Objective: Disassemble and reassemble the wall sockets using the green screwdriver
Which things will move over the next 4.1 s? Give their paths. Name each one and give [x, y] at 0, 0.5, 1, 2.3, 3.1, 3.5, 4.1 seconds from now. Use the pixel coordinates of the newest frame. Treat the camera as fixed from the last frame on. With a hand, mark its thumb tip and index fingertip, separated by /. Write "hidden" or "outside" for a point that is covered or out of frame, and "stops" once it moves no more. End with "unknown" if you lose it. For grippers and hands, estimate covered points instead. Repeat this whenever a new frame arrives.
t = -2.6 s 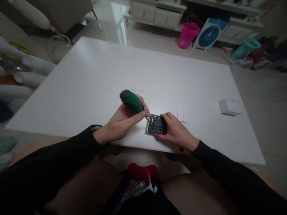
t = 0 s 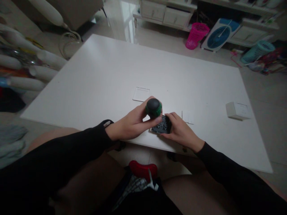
green screwdriver: [154, 109] [154, 110] [155, 110] [150, 104] [149, 102] [149, 103] [152, 104]
left hand: [164, 120]/[161, 116] [165, 123]/[161, 118] [164, 122]/[161, 118] [162, 117]/[159, 110] [162, 115]/[158, 107] [163, 115]/[159, 109] [163, 118]/[160, 110]

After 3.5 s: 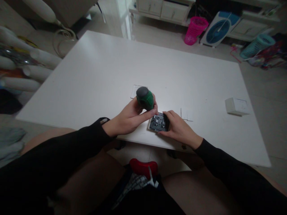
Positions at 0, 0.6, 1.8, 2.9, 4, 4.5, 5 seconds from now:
green screwdriver: [146, 100] [149, 102] [153, 106] [156, 105] [161, 105] [157, 101] [160, 110]
left hand: [160, 113]/[156, 106] [160, 115]/[157, 107] [162, 116]/[159, 112] [162, 116]/[160, 111] [163, 117]/[170, 100] [157, 114]/[167, 96] [156, 116]/[167, 106]

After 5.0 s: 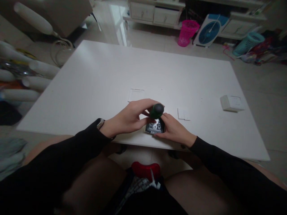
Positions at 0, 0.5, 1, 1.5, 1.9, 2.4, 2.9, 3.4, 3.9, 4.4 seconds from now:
green screwdriver: [156, 112] [152, 113] [153, 105] [154, 108] [149, 105] [156, 104] [150, 108] [149, 104] [155, 104] [153, 106]
left hand: [153, 119]/[162, 108] [158, 122]/[160, 109] [153, 117]/[160, 103] [158, 119]/[160, 103] [155, 117]/[159, 101] [155, 116]/[156, 101] [158, 119]/[159, 103] [154, 116]/[158, 102] [155, 116]/[159, 103] [157, 117]/[158, 104]

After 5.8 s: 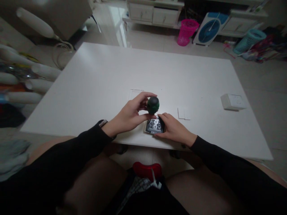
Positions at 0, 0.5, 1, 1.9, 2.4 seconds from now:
green screwdriver: [152, 106] [151, 107] [151, 105] [145, 107] [148, 106]
left hand: [155, 117]/[157, 98] [159, 118]/[161, 103] [150, 117]/[160, 94] [149, 117]/[156, 90] [155, 115]/[153, 110]

